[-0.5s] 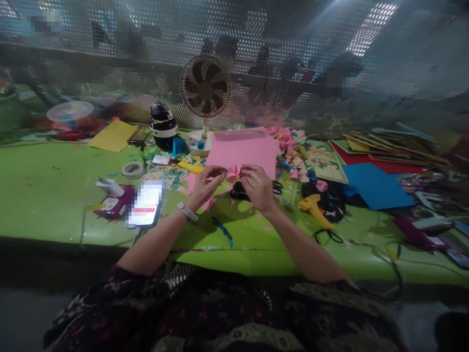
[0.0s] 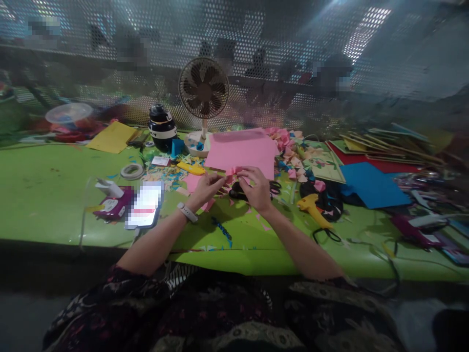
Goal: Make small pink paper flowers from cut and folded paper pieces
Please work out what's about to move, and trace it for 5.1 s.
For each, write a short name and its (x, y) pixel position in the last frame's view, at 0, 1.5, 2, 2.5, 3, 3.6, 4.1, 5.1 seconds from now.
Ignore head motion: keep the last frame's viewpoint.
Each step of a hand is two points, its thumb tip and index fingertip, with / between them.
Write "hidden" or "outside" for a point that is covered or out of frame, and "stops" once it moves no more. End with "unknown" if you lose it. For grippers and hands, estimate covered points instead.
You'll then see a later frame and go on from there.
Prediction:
small pink paper flower: (233, 174) (284, 151) (283, 141) (283, 132) hidden hidden hidden hidden
small pink paper piece: hidden hidden hidden hidden (197, 182) (195, 183) (197, 183) (226, 176)
left hand: (231, 178)/(228, 182) (228, 177)/(226, 177) (227, 179)/(227, 179) (231, 183)/(233, 182) (247, 217)/(244, 217) (246, 216)/(245, 214) (245, 212)/(245, 212) (222, 167)/(226, 174)
right hand: (240, 177)/(236, 177) (279, 152)/(280, 156) unknown

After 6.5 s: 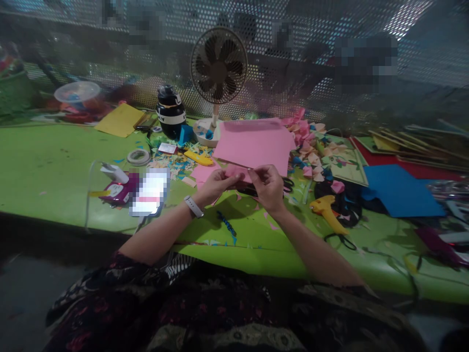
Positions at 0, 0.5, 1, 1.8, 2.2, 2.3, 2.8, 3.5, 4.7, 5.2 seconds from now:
small pink paper piece: (237, 173) (238, 172) (241, 172) (242, 172) (239, 172) (239, 172) (239, 171) (230, 165) (239, 176) (238, 171)
left hand: (244, 176)/(244, 178) (243, 174)/(240, 174) (242, 171)/(238, 175) (245, 172)/(238, 176) (244, 176)/(239, 179) (244, 176)/(239, 179) (242, 177)/(238, 179) (229, 166)/(228, 168) (234, 175)/(230, 178) (236, 167)/(230, 171)
right hand: (250, 170)/(256, 171) (247, 171)/(252, 175) (248, 170)/(253, 180) (249, 170)/(256, 181) (249, 170)/(255, 182) (245, 173)/(250, 182) (242, 176)/(247, 183) (253, 167)/(259, 177) (246, 179)/(252, 186) (242, 178)/(243, 186)

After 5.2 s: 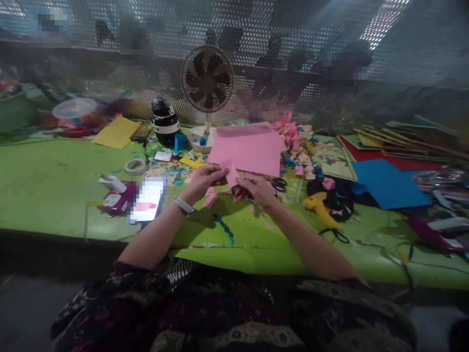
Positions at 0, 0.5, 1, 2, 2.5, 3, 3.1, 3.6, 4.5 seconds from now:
left hand: (228, 170)/(223, 174) (229, 179)/(226, 179) (232, 177)/(229, 176) (234, 178)/(234, 177) (234, 176)/(232, 180) (234, 177)/(233, 179) (234, 176)/(232, 179) (238, 182)/(237, 184) (240, 186)/(237, 191)
right hand: (235, 180)/(237, 188) (237, 184)/(232, 182) (236, 183)/(234, 182) (236, 179)/(242, 181) stops

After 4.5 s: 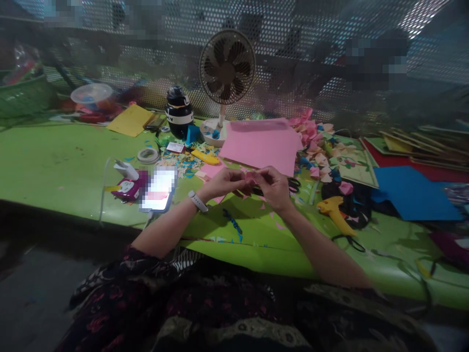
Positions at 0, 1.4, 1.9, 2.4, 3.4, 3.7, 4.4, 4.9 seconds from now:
small pink paper piece: (249, 177) (252, 177) (251, 179) (247, 184) (246, 180) (245, 177) (249, 171) (240, 162)
left hand: (255, 183)/(250, 188) (248, 180)/(247, 184) (250, 185)/(245, 190) (247, 192)/(248, 196) (253, 184)/(249, 190) (252, 183)/(247, 188) (251, 175)/(242, 178) (244, 166)/(237, 171)
right hand: (252, 174)/(256, 179) (254, 173)/(257, 178) (251, 175)/(255, 180) (246, 178)/(250, 185) (248, 176)/(253, 183) (248, 176)/(256, 188) (246, 177)/(251, 184) (293, 189)/(294, 187)

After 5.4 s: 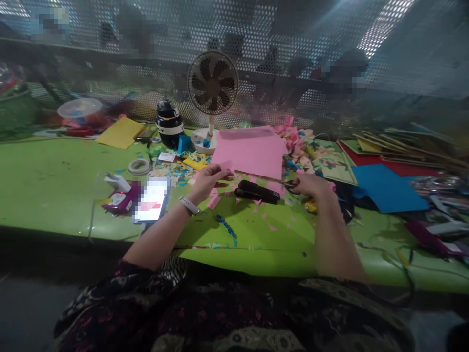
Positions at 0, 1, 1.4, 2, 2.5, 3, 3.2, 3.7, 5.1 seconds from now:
small pink paper piece: (226, 167) (229, 170) (229, 170) (227, 167) (229, 168) (231, 169) (231, 169) (229, 170) (215, 169)
black-handled scissors: (284, 183) (242, 180) (242, 179) (241, 179) (241, 179) (241, 179) (241, 179) (242, 179) (276, 179)
left hand: (230, 170)/(228, 173) (235, 168)/(228, 173) (234, 168)/(229, 174) (234, 167)/(228, 172) (235, 167)/(229, 174) (232, 166)/(228, 173) (233, 167)/(229, 174) (231, 165)/(225, 172) (218, 162)/(218, 166)
right hand: (294, 191)/(293, 190) (241, 192)/(244, 194) (239, 191)/(243, 193) (239, 190)/(248, 192) (240, 190)/(249, 192) (240, 190)/(249, 193) (241, 191)/(249, 192) (241, 190)/(251, 192) (276, 186)/(283, 190)

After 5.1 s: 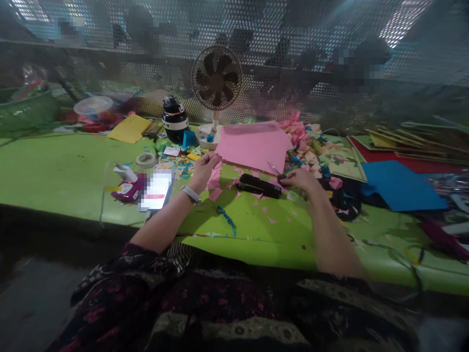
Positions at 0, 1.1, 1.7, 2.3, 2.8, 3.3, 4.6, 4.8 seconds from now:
small pink paper piece: (217, 162) (216, 173) (215, 180) stops
left hand: (221, 156)/(220, 159) (219, 181)/(219, 177) (222, 186)/(219, 183) (219, 181)/(219, 180) (221, 179)/(223, 176) (224, 178)/(227, 176) (225, 182)/(226, 180) (225, 182)/(226, 181)
right hand: (279, 182)/(286, 185) (288, 186)/(286, 187) (287, 180)/(285, 175) (280, 180)/(280, 180) (281, 173)/(279, 174) (286, 171)/(286, 170) (276, 177)/(279, 173) (277, 175)/(280, 175)

